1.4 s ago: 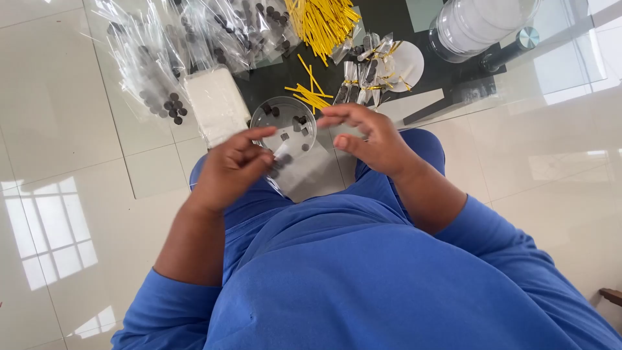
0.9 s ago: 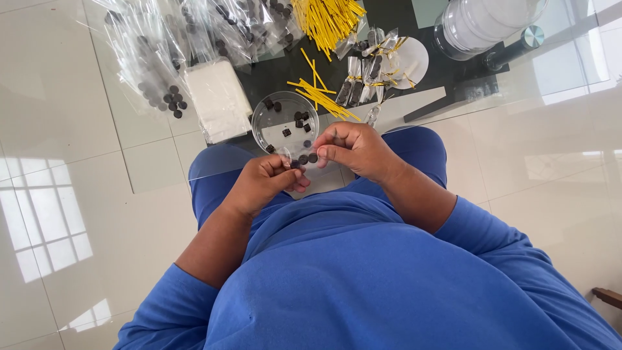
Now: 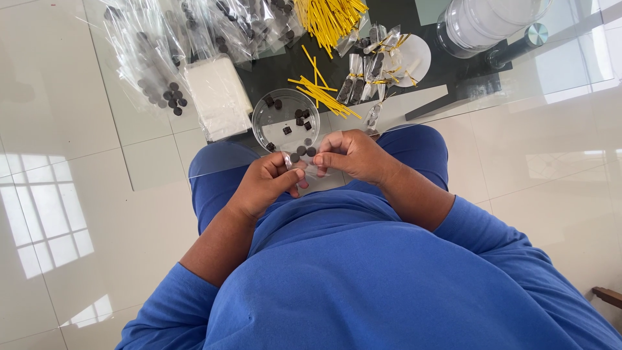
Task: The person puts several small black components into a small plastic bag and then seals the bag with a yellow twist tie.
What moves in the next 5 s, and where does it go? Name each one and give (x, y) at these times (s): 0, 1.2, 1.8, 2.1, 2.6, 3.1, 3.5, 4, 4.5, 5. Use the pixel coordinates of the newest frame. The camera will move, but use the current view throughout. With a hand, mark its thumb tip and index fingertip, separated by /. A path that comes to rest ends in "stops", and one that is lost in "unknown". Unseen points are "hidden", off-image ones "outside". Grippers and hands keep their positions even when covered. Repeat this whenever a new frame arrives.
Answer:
left hand: (305, 172)/(303, 171) (300, 164)/(314, 173) (305, 168)/(305, 177) (297, 165)/(299, 179) (293, 163)/(296, 153) (294, 171)/(295, 153) (291, 169)/(291, 154) (292, 168)/(295, 156) (291, 167)/(292, 154) (296, 172)/(296, 157)
right hand: (311, 160)/(316, 163) (311, 158)/(314, 162) (311, 168)/(318, 169) (312, 165)/(318, 171) (311, 159)/(304, 148) (311, 162)/(300, 148) (310, 172)/(299, 147) (311, 165)/(302, 155) (313, 169)/(301, 161) (315, 160)/(306, 157)

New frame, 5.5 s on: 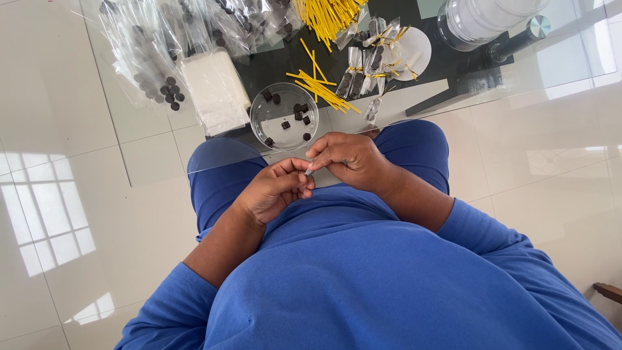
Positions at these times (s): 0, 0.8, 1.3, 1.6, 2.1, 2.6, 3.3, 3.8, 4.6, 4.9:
small clear plastic bag with black components: (308, 169) (307, 149) (316, 150) (312, 164) (315, 169) (320, 187) (321, 198) (322, 194) (323, 200) (319, 195)
left hand: (307, 178)/(311, 167) (302, 168)/(305, 161) (309, 164)/(309, 153) (306, 169)/(308, 155) (310, 177)/(309, 171) (315, 192)/(312, 189) (318, 201)/(327, 196) (322, 196)/(328, 194) (321, 202)/(331, 200) (323, 198)/(328, 202)
right hand: (316, 158)/(310, 166) (332, 135)/(320, 131) (311, 152)/(307, 143) (310, 164)/(308, 161) (312, 182)/(310, 174) (319, 194)/(317, 190) (320, 207)/(320, 198) (322, 199)/(322, 192) (324, 200)/(321, 195) (320, 197)/(317, 189)

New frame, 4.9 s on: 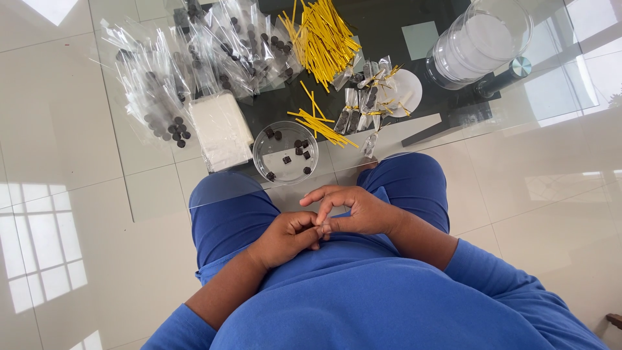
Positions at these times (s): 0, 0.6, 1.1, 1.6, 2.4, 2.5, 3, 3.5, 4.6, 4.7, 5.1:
small clear plastic bag with black components: (320, 228) (318, 218) (308, 214) (310, 217) (298, 209) (299, 206) (292, 202) (282, 192) (277, 157) (277, 160) (282, 164)
yellow twist tie: hidden hidden hidden hidden hidden hidden hidden (322, 99) (320, 119) (322, 117) (303, 169)
left hand: (324, 231)/(329, 235) (318, 222)/(326, 225) (309, 219)/(318, 224) (309, 222)/(319, 222) (298, 215)/(304, 214) (298, 213)/(305, 212) (292, 207)/(299, 205) (284, 193)/(289, 195) (278, 158)/(283, 154) (279, 162)/(284, 158) (285, 166)/(288, 163)
right hand: (321, 231)/(317, 223) (319, 220)/(316, 214) (351, 113)/(345, 108) (314, 106)/(319, 104) (322, 107)/(317, 108) (324, 128)/(328, 124) (331, 116)/(333, 119) (336, 109)/(328, 95) (323, 123)/(321, 121) (329, 119)/(328, 117) (307, 164)/(306, 163)

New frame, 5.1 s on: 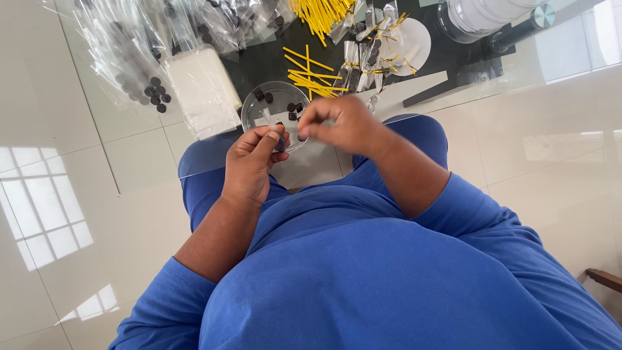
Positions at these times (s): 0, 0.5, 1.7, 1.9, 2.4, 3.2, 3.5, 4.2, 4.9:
small clear plastic bag with black components: (274, 131) (289, 139) (296, 165) (300, 176) (300, 167) (300, 129) (300, 138) (305, 141) (320, 147)
yellow twist tie: (296, 137) (280, 147) (285, 159) (292, 173) (299, 172) (304, 139) (307, 148) (311, 148) (305, 149)
left hand: (278, 133)/(281, 129) (289, 143)/(286, 139) (295, 166)/(293, 164) (305, 181)/(304, 173) (300, 174)/(292, 135) (278, 146)/(283, 140) (287, 159)/(304, 145) (267, 129)/(287, 126) (302, 165)/(305, 158)
right hand: (301, 131)/(300, 130) (295, 145)/(294, 142) (302, 168)/(280, 143) (303, 185)/(277, 166) (299, 174)/(300, 170) (308, 139)/(310, 139) (307, 147)/(309, 148) (313, 141)/(318, 147) (311, 161)/(310, 156)

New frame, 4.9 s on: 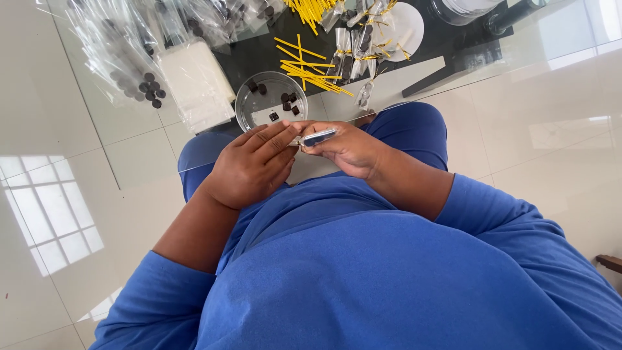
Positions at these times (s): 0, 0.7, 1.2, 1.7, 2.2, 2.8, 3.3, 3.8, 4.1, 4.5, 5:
small clear plastic bag with black components: (315, 138) (370, 17) hidden hidden hidden hidden hidden hidden hidden hidden hidden
small clear plastic bag with black components: hidden hidden hidden hidden (234, 36) (306, 161) (311, 166) (303, 180) (299, 179) (312, 182) (309, 183)
left hand: (296, 156)/(298, 148) (144, 123)/(134, 109) (195, 48)/(191, 30) (270, 32)/(258, 0) (225, 58)/(215, 26) (300, 165)/(290, 122) (303, 167)/(306, 158) (295, 179)/(295, 174) (289, 182)/(292, 174) (298, 183)/(299, 181) (295, 186)/(296, 182)
right hand: (305, 152)/(305, 147) (382, 29)/(385, 16) (410, 106)/(412, 92) (402, 152)/(400, 139) (399, 146)/(396, 135) (319, 157)/(316, 147) (318, 171)/(314, 162) (308, 182)/(304, 174) (302, 181)/(298, 175) (308, 195)/(310, 179) (312, 186)/(313, 181)

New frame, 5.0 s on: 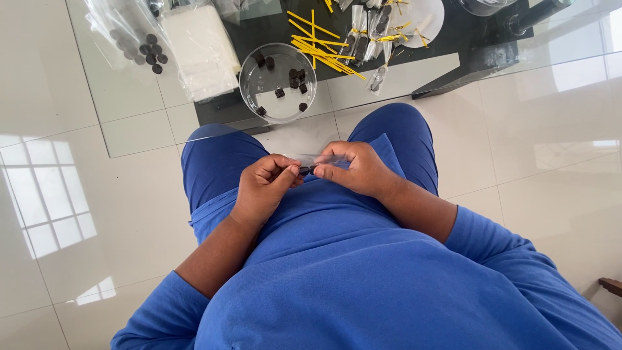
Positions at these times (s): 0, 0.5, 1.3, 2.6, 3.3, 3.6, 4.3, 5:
small clear plastic bag with black components: (311, 165) (314, 167) (311, 168) (310, 173) (317, 179) (312, 185) (320, 177) (315, 171)
left hand: (296, 168)/(298, 164) (301, 174)/(303, 161) (296, 171)/(296, 164) (294, 172)/(295, 168) (310, 183)/(310, 176) (308, 182)/(309, 176) (315, 183)/(317, 177) (310, 173)/(312, 171)
right hand: (314, 167)/(316, 164) (322, 163)/(316, 156) (316, 171)/(312, 161) (323, 172)/(319, 169) (326, 180)/(321, 175) (322, 181)/(322, 177) (317, 176)/(325, 172) (317, 176)/(319, 173)

